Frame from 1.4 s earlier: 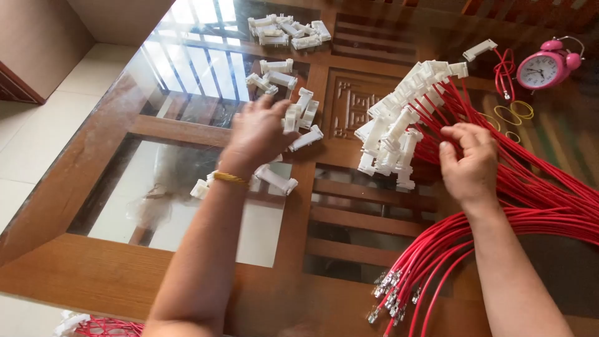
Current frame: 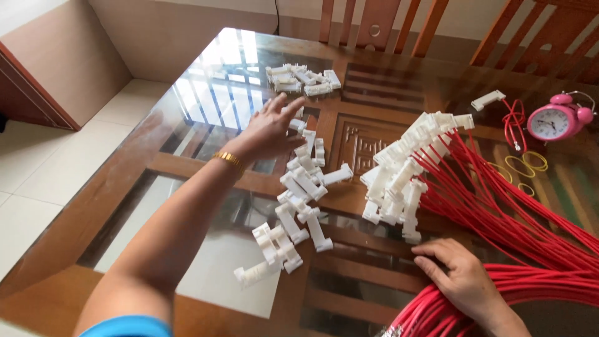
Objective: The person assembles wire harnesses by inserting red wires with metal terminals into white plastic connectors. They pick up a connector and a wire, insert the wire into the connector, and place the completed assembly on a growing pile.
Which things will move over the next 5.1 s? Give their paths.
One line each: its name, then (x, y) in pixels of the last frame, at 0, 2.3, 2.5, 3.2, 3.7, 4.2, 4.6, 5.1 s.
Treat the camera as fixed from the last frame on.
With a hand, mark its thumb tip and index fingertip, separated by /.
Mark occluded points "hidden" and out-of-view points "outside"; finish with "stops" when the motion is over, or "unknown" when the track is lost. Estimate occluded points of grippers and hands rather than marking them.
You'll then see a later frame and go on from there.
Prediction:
white plastic connector: hidden (292, 55) (292, 57) (291, 67) (310, 126) (316, 155) (321, 181) (393, 199)
handful of white plastic connectors: (303, 80) (317, 128) (303, 138) stops
left hand: (307, 145)/(307, 102) (331, 106)/(331, 109) (311, 74)/(312, 62) (304, 88)/(290, 87) (319, 148)/(306, 147) (312, 165)/(305, 159) (313, 192)/(307, 178) (392, 214)/(382, 184)

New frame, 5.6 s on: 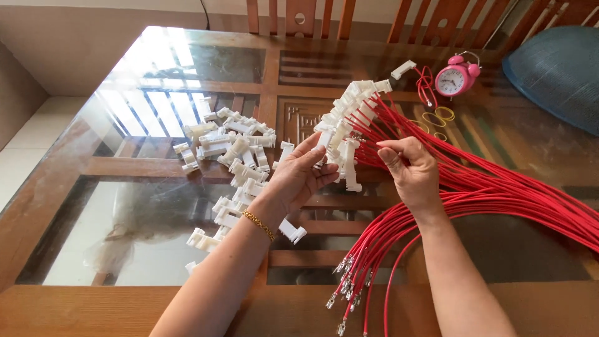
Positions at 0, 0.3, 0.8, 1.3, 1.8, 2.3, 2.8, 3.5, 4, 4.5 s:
white plastic connector: (323, 143) (329, 153) (329, 161) (326, 167) (327, 167) (328, 167) (329, 167) (336, 158) stops
red wire with metal terminal: (378, 144) (374, 145) (350, 172) (358, 161) (362, 162) (360, 161) (360, 161) (360, 162) (361, 163) (356, 166)
left hand: (321, 148)/(321, 133) (325, 157)/(328, 142) (327, 155)/(323, 144) (321, 155)/(328, 147) (323, 154)/(327, 147) (329, 154)/(330, 147) (331, 153)/(331, 145) (336, 159)/(331, 144) (339, 161)/(334, 147) (336, 163)/(333, 151)
right hand: (376, 151)/(379, 143) (378, 152)/(376, 146) (349, 173)/(346, 170) (361, 163)/(361, 160) (368, 162)/(370, 164) (366, 162)/(370, 164) (368, 162)/(370, 163) (367, 163)/(367, 164) (368, 163)/(369, 167) (365, 167)/(366, 171)

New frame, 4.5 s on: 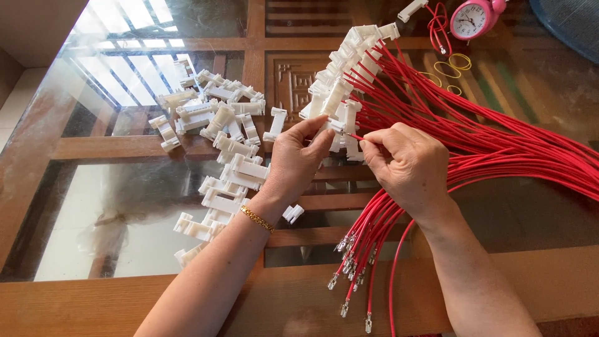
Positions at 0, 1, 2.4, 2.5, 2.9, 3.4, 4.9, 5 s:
white plastic connector: (328, 131) (325, 134) (334, 138) (335, 137) (321, 130) (350, 51) stops
red wire with metal terminal: (357, 138) (356, 138) (355, 138) (355, 137) (350, 132) (402, 93) hidden hidden
left hand: (333, 133)/(328, 118) (338, 137)/(331, 119) (344, 142)/(336, 121) (343, 141)/(336, 120) (332, 137)/(325, 109) (287, 108)/(286, 83) (277, 153)/(279, 150) (276, 150)/(277, 149)
right hand: (367, 138)/(368, 143) (363, 138)/(368, 138) (356, 139)/(360, 141) (354, 138)/(359, 140) (357, 138)/(360, 132) (416, 112)/(419, 100) (379, 198)/(375, 199) (377, 188)/(372, 188)

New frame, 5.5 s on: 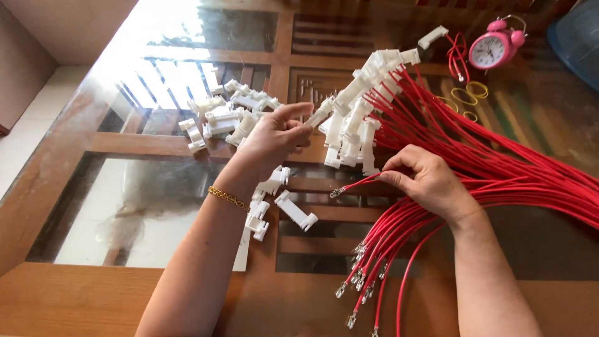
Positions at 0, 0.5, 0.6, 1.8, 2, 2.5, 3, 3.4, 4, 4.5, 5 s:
white plastic connector: (318, 115) (298, 104) (323, 118) (338, 160) (336, 174) (325, 173) (324, 171) (324, 171) (324, 171) (326, 169) (324, 162)
red wire with metal terminal: (365, 180) (368, 159) (376, 143) (356, 155) (365, 149) (360, 156) (358, 156) (358, 156) (359, 156) (359, 157) (354, 149)
left hand: (310, 131)/(311, 107) (280, 112)/(290, 105) (305, 126)/(315, 116) (331, 162)/(341, 149) (323, 150)/(334, 150) (317, 149)/(332, 159) (319, 151)/(334, 152) (319, 150)/(332, 150) (320, 151)/(332, 151) (321, 150)/(334, 145) (324, 143)/(332, 138)
right hand: (379, 176)/(380, 170) (376, 159)/(377, 153) (385, 148)/(382, 143) (351, 157)/(349, 150) (372, 154)/(371, 144) (365, 157)/(367, 156) (365, 157)/(367, 156) (361, 158)/(364, 154) (366, 157)/(366, 156) (367, 155)/(371, 159) (363, 149)/(366, 152)

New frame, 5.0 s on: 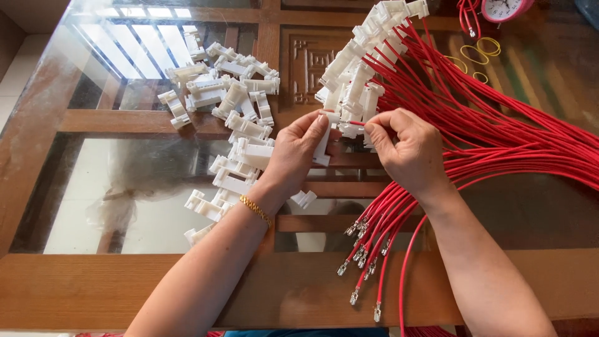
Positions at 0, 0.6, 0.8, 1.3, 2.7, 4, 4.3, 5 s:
white plastic connector: (324, 139) (326, 120) (326, 123) (331, 135) (321, 123) (333, 129) (333, 131) (336, 134)
left hand: (324, 117)/(332, 111) (322, 107)/(330, 101) (325, 110)/(335, 105) (329, 114)/(343, 111) (315, 107)/(324, 98) (329, 106)/(335, 94) (333, 108)/(338, 97) (332, 111)/(338, 100)
right hand: (368, 123)/(371, 127) (362, 119)/(366, 121) (367, 123)/(369, 124) (375, 124)/(379, 127) (366, 115)/(367, 113) (371, 115)/(376, 116) (373, 118)/(376, 118) (374, 122)/(378, 125)

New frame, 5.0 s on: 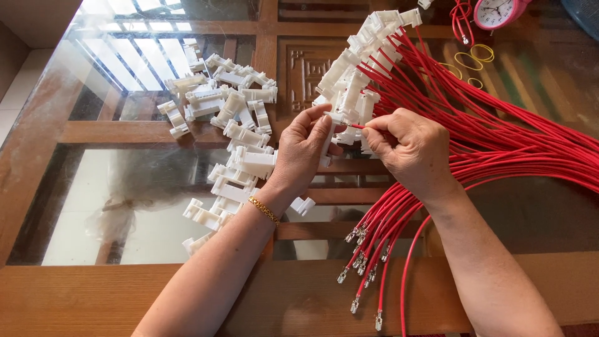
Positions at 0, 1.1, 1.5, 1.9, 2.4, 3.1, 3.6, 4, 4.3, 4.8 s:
white plastic connector: (328, 139) (334, 139) (334, 138) (334, 137) (337, 136) (361, 48) stops
white plastic connector: (300, 205) (300, 205) (300, 205) (300, 205) (300, 205) (300, 205) (301, 205) (310, 186) (309, 182) (333, 150)
red wire with metal terminal: (358, 126) (356, 129) (354, 128) (356, 125) (356, 124) (420, 79) hidden hidden hidden hidden
red wire with metal terminal: hidden hidden hidden hidden hidden hidden hidden (366, 212) (355, 195) (375, 133)
left hand: (325, 117)/(331, 107) (334, 121)/(339, 109) (335, 121)/(336, 109) (336, 118)/(338, 104) (338, 121)/(337, 103) (310, 161)/(313, 135) (304, 215)/(307, 174) (307, 188)/(310, 178) (306, 198)/(309, 175) (338, 148)/(340, 149)
right hand: (365, 127)/(369, 130) (362, 129)/(365, 133) (361, 128)/(362, 131) (361, 126)/(362, 127) (359, 127)/(360, 126) (424, 97)/(429, 81) (386, 169)/(378, 161) (367, 208)/(373, 204) (365, 192)/(366, 193) (377, 136)/(376, 129)

